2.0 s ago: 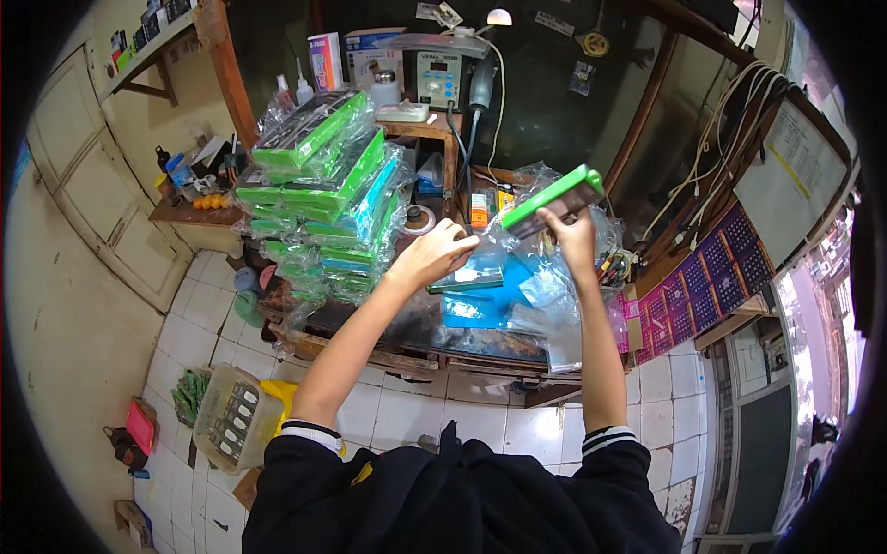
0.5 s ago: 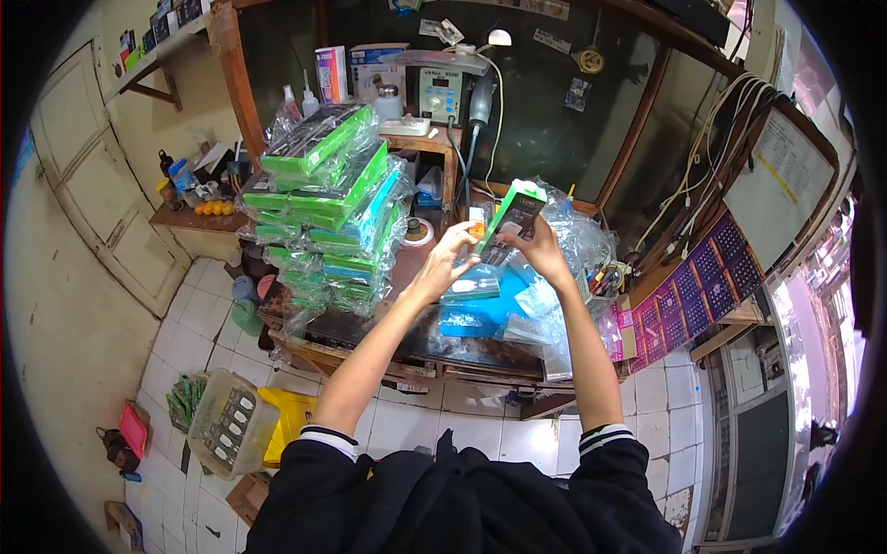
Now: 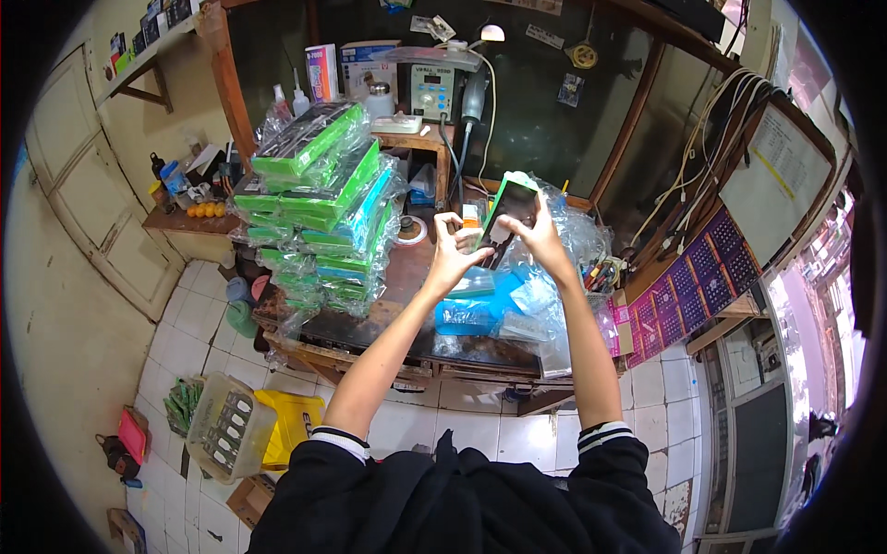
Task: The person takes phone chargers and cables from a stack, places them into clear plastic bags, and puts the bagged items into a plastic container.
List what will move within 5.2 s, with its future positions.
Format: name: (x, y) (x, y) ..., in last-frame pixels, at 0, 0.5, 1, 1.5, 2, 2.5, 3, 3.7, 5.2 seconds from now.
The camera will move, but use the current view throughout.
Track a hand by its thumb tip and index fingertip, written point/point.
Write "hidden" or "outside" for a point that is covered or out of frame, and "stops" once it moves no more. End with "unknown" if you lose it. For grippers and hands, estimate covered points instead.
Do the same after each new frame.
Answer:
green and black charger box: (506, 222) (483, 250) (479, 258) (480, 268) (477, 287) (481, 291) (481, 294) (480, 292) (199, 422)
clear plastic bag: (491, 247) (482, 258) (479, 261) (482, 251) (483, 265) (484, 280) (484, 282) (481, 288) (194, 418)
left hand: (492, 252)/(460, 223) (487, 233)/(460, 210) (484, 232)/(462, 207) (483, 211)/(463, 196) (476, 236)/(477, 234) (487, 257)/(481, 243) (477, 249)/(470, 256) (469, 262)/(466, 254) (208, 428)/(197, 426)
right hand: (497, 223)/(512, 193) (491, 238)/(495, 204) (497, 231)/(504, 222) (500, 224)/(507, 208) (507, 209)/(510, 203) (497, 254)/(497, 254) (497, 247)/(503, 250) (478, 292)/(487, 267) (206, 418)/(203, 399)

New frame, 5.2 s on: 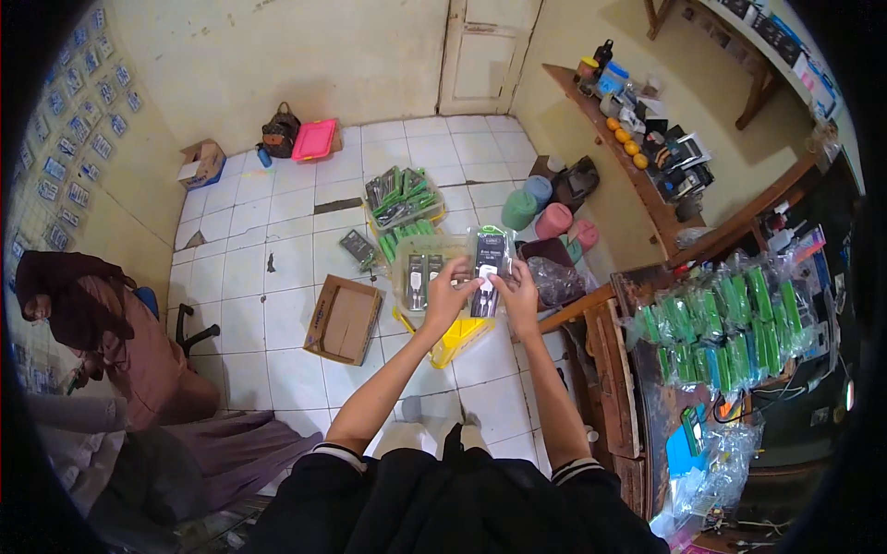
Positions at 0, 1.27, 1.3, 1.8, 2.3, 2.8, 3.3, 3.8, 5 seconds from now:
green and black charger box: (486, 273) (447, 290) (448, 290) (454, 280) stops
clear plastic bag: (488, 266) (447, 286) (448, 286) (454, 279) stops
clear plastic bag: hidden hidden hidden hidden hidden (660, 528) (711, 524) (708, 475) (726, 441)
left hand: (482, 284)/(468, 265) (439, 295)/(436, 289) (439, 294)/(436, 288) (460, 364)/(461, 359) (556, 465)/(561, 466) (669, 519)/(681, 516) (711, 510)/(721, 500) (696, 477)/(719, 461) (735, 435)/(748, 408)
right hand: (491, 276)/(505, 260) (449, 293)/(458, 286) (449, 293)/(458, 285) (521, 414)/(521, 411) (559, 525)/(561, 521) (663, 533)/(659, 534) (709, 533)/(710, 533) (722, 482)/(719, 473) (736, 445)/(737, 446)

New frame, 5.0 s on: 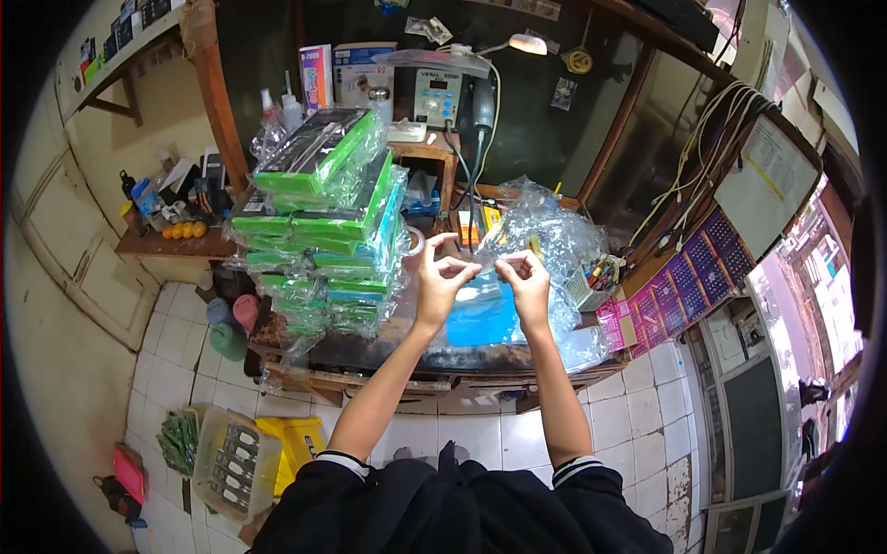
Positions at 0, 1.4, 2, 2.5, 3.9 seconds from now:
green and black charger box: (474, 294) (474, 294) (474, 294) (463, 297) (522, 240)
clear plastic bag: (482, 280) (494, 278) (486, 280) (460, 337) (467, 319)
left hand: (479, 268)/(454, 237) (480, 261)/(471, 251) (475, 255)/(476, 244) (445, 292)/(445, 285) (471, 291)/(477, 283)
right hand: (499, 262)/(502, 260) (513, 260)/(512, 254) (512, 259)/(510, 250) (485, 290)/(477, 277) (515, 242)/(516, 238)

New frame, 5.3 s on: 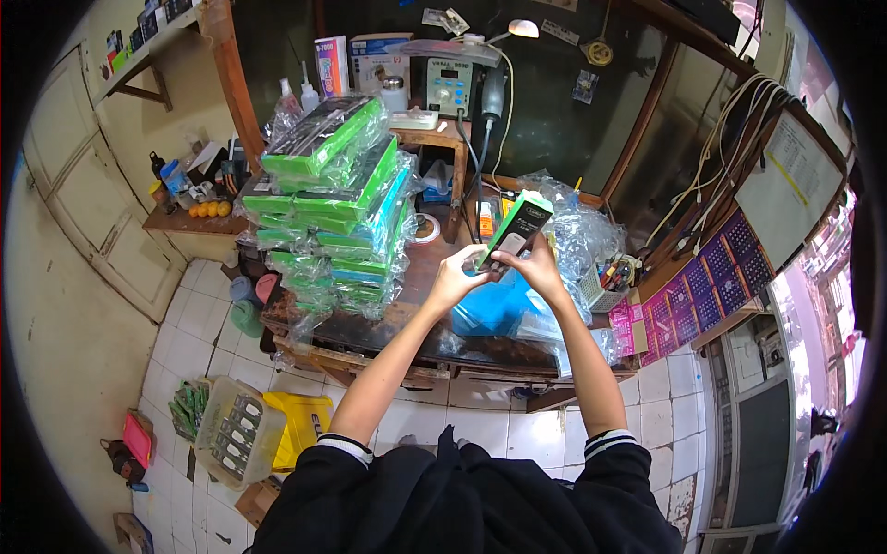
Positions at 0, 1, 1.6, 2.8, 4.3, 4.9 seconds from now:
green and black charger box: (514, 237) (484, 264) (486, 287) (492, 292) (491, 293) (431, 313)
clear plastic bag: (480, 294) (479, 279) (485, 274) (495, 280) (493, 292) (430, 314)
left hand: (495, 277)/(489, 250) (494, 248)/(479, 215) (489, 254)/(478, 223) (484, 243)/(488, 248) (496, 303)/(488, 255) (429, 327)/(403, 297)
right hand: (494, 255)/(515, 229) (496, 255)/(504, 227) (510, 234)/(510, 231) (517, 244)/(519, 249) (492, 298)/(494, 271) (444, 334)/(451, 293)

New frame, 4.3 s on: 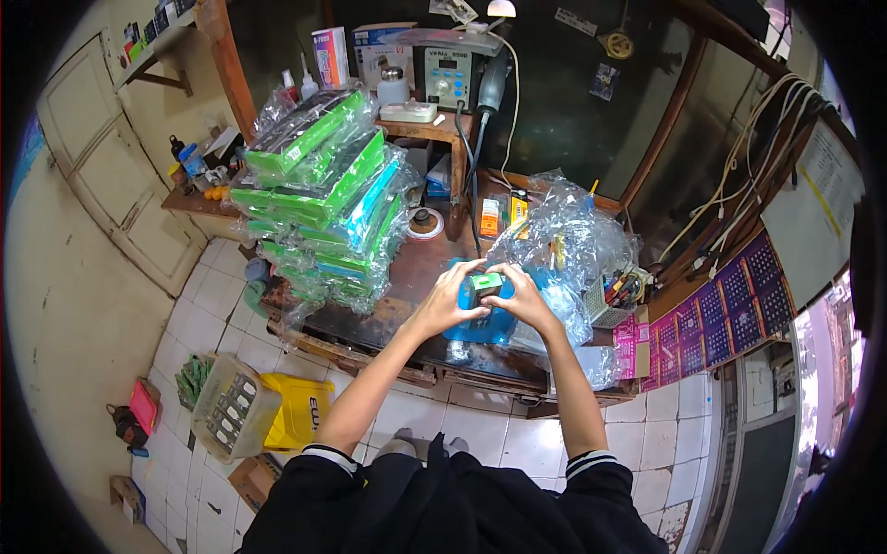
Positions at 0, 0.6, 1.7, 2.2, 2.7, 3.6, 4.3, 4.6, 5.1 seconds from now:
green and black charger box: (481, 298) (407, 315) (235, 398) (255, 403) (248, 407) (237, 400) stops
clear plastic bag: (481, 298) (402, 318) (226, 396) (247, 400) (240, 404) stops
left hand: (486, 309)/(482, 257) (407, 328)/(384, 295) (240, 401)/(230, 404) (258, 410)/(251, 409) (250, 416)/(248, 414) (363, 456)/(362, 453) (519, 307)/(521, 285) (528, 270)/(522, 238) (532, 263)/(546, 253)
right hand: (485, 303)/(490, 274) (422, 337)/(434, 295) (236, 396)/(243, 386) (266, 406)/(270, 398) (260, 404)/(261, 392) (514, 495)/(510, 492) (553, 315)/(579, 290) (563, 303)/(568, 292) (553, 269)/(566, 243)

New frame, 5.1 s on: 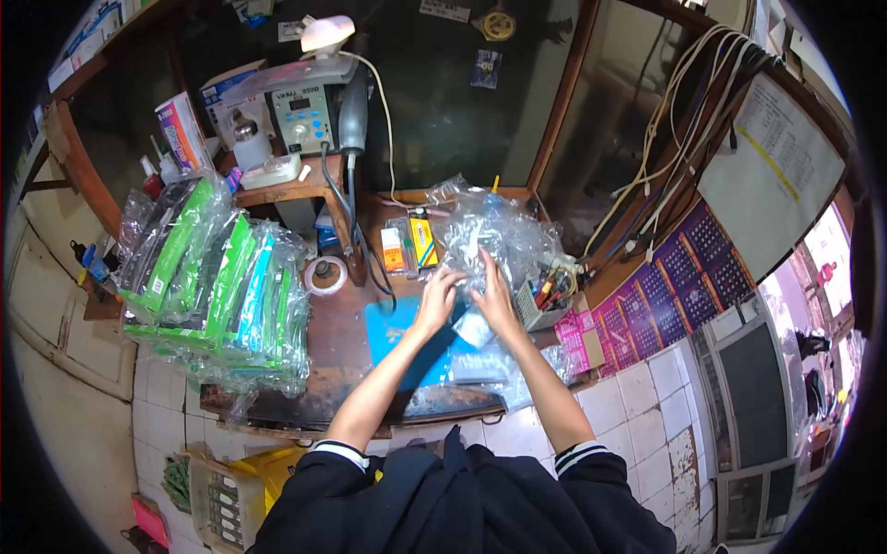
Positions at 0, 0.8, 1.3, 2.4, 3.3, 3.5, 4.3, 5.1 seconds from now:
bunch of crumpled clear plastic wrappers: (488, 242) (487, 248) (480, 234) (463, 257) (500, 271) (499, 267) (448, 292) (430, 305)
left hand: (452, 288)/(464, 274) (457, 283)/(462, 257) (464, 243)/(448, 219) (453, 279)/(446, 249) (481, 263)/(486, 254) (491, 270)/(488, 265) (447, 299)/(450, 289) (411, 306)/(411, 289)
right hand: (476, 288)/(482, 258) (472, 287)/(489, 240) (486, 250)/(496, 225) (467, 285)/(474, 256) (503, 324)/(502, 299) (495, 322)/(493, 300) (481, 313)/(473, 286) (448, 314)/(429, 300)

